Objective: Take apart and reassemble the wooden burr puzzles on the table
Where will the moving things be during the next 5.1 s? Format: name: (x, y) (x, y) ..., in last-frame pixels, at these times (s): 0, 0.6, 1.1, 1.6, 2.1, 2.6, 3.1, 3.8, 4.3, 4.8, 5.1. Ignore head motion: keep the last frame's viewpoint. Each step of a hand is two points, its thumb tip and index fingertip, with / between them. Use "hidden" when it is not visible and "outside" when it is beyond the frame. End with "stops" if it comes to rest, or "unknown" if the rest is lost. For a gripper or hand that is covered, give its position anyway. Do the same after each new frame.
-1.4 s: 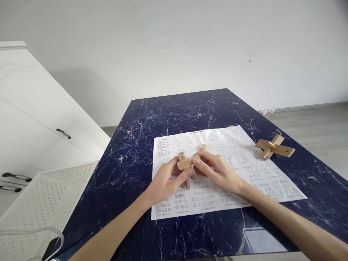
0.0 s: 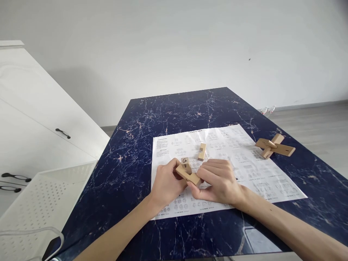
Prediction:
light wooden notched key block: (186, 165) (181, 161) (180, 158) (177, 162) (182, 164) (179, 168) (162, 158) (144, 149) stops
light wooden notched block: (202, 152) (202, 152) (202, 152) (202, 152) (195, 161) (184, 167) (166, 159) (150, 152) stops
light wooden notched block: (188, 175) (185, 186) (206, 151) (210, 144) (200, 154) (188, 165) (158, 148) (152, 143) stops
flat wooden plank with oval slot: (273, 146) (273, 146) (273, 146) (273, 146) (273, 146) (273, 146) (273, 146) (273, 146) (269, 146) (240, 147) (189, 157)
flat wooden plank with T-shaped slot: (275, 148) (275, 148) (275, 148) (275, 148) (275, 148) (275, 148) (275, 148) (275, 148) (273, 148) (240, 147) (189, 157)
flat wooden plank with open side notch: (270, 147) (270, 147) (270, 147) (270, 147) (270, 147) (270, 147) (270, 147) (270, 147) (266, 146) (235, 146) (186, 157)
left hand: (188, 179)/(179, 177) (187, 173)/(177, 174) (181, 161)/(173, 169) (183, 167)/(176, 159) (187, 175)/(182, 158) (193, 177)/(190, 157) (162, 151)/(160, 148) (169, 155)/(171, 155) (175, 163)/(177, 166) (181, 168)/(181, 164) (191, 180)/(175, 143)
right hand: (188, 180)/(205, 189) (188, 188)/(206, 196) (212, 139)/(219, 151) (207, 145)/(207, 144) (197, 152)/(192, 148) (196, 154)/(189, 151) (196, 153)/(193, 155) (201, 152)/(198, 154) (274, 151)/(277, 141) (254, 146)/(246, 145) (199, 152)/(195, 152)

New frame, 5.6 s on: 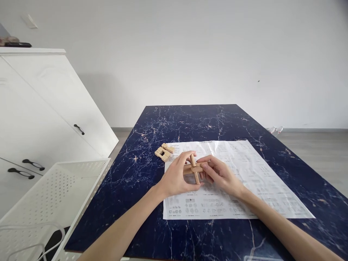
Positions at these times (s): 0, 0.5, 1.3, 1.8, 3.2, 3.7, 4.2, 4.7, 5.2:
flat wooden plank with oval slot: (195, 169) (196, 170) (198, 167) (198, 167) (192, 167) (195, 164) (193, 166) (189, 160) (193, 167)
flat wooden plank with T-shaped slot: (196, 169) (198, 174) (199, 169) (199, 168) (196, 175) (200, 172) (199, 172) (195, 156) (199, 159)
flat wooden plank with open side notch: (191, 169) (193, 171) (195, 167) (197, 166) (199, 168) (196, 168) (195, 169) (190, 160) (193, 165)
left hand: (201, 187)/(198, 155) (199, 186)/(200, 157) (207, 191)/(199, 148) (205, 187)/(210, 163) (194, 159)/(196, 167) (208, 188)/(198, 154) (206, 187)/(197, 153) (192, 160)/(191, 149) (198, 174)/(199, 154)
right hand: (204, 164)/(198, 164) (205, 169)/(201, 168) (206, 164)/(200, 166) (206, 165)/(201, 167) (202, 170)/(195, 169) (205, 169)/(199, 164) (204, 169)/(203, 168) (201, 167)/(197, 173) (203, 168)/(207, 177)

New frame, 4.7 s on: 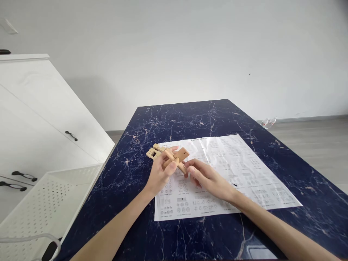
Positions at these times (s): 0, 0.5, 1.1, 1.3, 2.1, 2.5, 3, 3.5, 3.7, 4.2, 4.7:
flat wooden plank with oval slot: (176, 162) (179, 169) (177, 166) (178, 166) (181, 168) (184, 166) (183, 157) (180, 156) (181, 156) (181, 157) (185, 159)
flat wooden plank with T-shaped slot: (178, 157) (181, 161) (180, 160) (180, 160) (188, 170) (192, 170) (201, 154) (190, 167) stops
flat wooden plank with open side notch: (176, 161) (179, 166) (181, 165) (179, 164) (185, 167) (189, 169) (183, 160) (182, 159) (182, 159) (182, 160) (185, 162)
left hand: (177, 162)/(179, 150) (182, 176)/(186, 155) (181, 172)/(182, 151) (183, 169)/(181, 150) (187, 167)/(192, 158) (183, 158)/(185, 166) (176, 155)/(180, 158) (175, 153)/(177, 159) (174, 153)/(178, 157) (175, 154)/(178, 159) (178, 156)/(181, 163)
right hand: (188, 168)/(186, 174) (188, 169)/(194, 177) (190, 165)/(195, 175) (191, 164)/(190, 167) (195, 161)/(195, 172) (201, 158)/(197, 171) (210, 143)/(208, 155) (198, 157)/(199, 158) (197, 157)/(198, 158) (189, 169)/(189, 170) (188, 171)/(197, 176)

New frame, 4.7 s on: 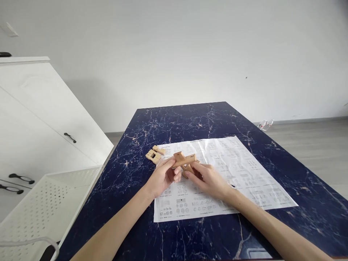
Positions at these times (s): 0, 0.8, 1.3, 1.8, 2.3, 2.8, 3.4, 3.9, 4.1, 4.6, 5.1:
flat wooden plank with oval slot: (184, 161) (174, 154) (154, 145) (181, 159) (183, 164) (168, 166) (148, 168) stops
flat wooden plank with T-shaped slot: (186, 172) (186, 172) (186, 172) (186, 172) (192, 173) (170, 175) (147, 177) (149, 175) stops
flat wooden plank with open side notch: (184, 163) (187, 163) (195, 162) (206, 184) (202, 179) hidden hidden (154, 186) stops
left hand: (178, 158)/(181, 164) (169, 152)/(174, 153) (154, 144)/(159, 146) (180, 162)/(179, 162) (189, 167)/(185, 161) (193, 186)/(201, 172) (157, 192)/(175, 184) (189, 184)/(193, 189) stops
right hand: (187, 172)/(196, 178) (191, 166)/(197, 174) (200, 165)/(208, 173) (206, 172)/(221, 183) (206, 162)/(211, 169) (210, 164)/(214, 172) (208, 165)/(213, 174) (198, 156)/(203, 164) stops

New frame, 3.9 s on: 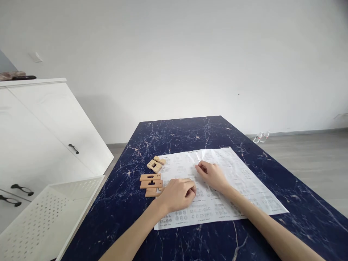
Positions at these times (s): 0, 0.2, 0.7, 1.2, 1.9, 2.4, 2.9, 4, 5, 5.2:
left hand: (189, 192)/(193, 197) (190, 192)/(193, 198) (191, 192)/(193, 198) (192, 192)/(193, 198) (192, 191)/(194, 198) (190, 190)/(193, 196) (192, 191)/(194, 197) (164, 164)/(159, 157) (164, 166)/(160, 157) (165, 166)/(163, 158)

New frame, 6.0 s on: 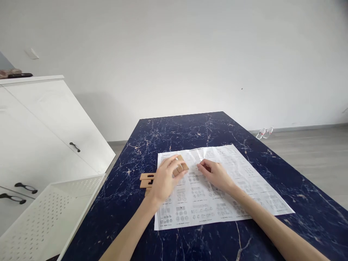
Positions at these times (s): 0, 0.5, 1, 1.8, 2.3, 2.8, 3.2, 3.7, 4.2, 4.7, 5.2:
light wooden notched key block: (175, 169) (190, 185) (188, 182) (173, 169) (181, 166) (191, 179) (191, 172) (191, 173) (187, 168) stops
light wooden notched block: (179, 166) (196, 184) stops
light wooden notched block: (183, 163) (201, 183) (201, 182) (205, 170) (193, 169) (197, 172) (199, 170) (198, 172) stops
left hand: (185, 171)/(185, 163) (206, 202)/(198, 171) (196, 201)/(192, 171) (166, 154)/(178, 176) (181, 162)/(184, 176) (195, 175)/(195, 187) (189, 173)/(188, 165) (193, 177)/(195, 173) (189, 170)/(189, 173) (189, 170)/(189, 175) (191, 171)/(192, 175)
right hand: (198, 164)/(202, 173) (199, 164)/(203, 172) (204, 201)/(195, 172) (204, 179)/(199, 170) (201, 168)/(197, 177) (200, 178)/(192, 180) (200, 171)/(195, 176) (200, 172)/(196, 180) (202, 164)/(197, 172) (203, 163)/(196, 169) (202, 164)/(195, 169)

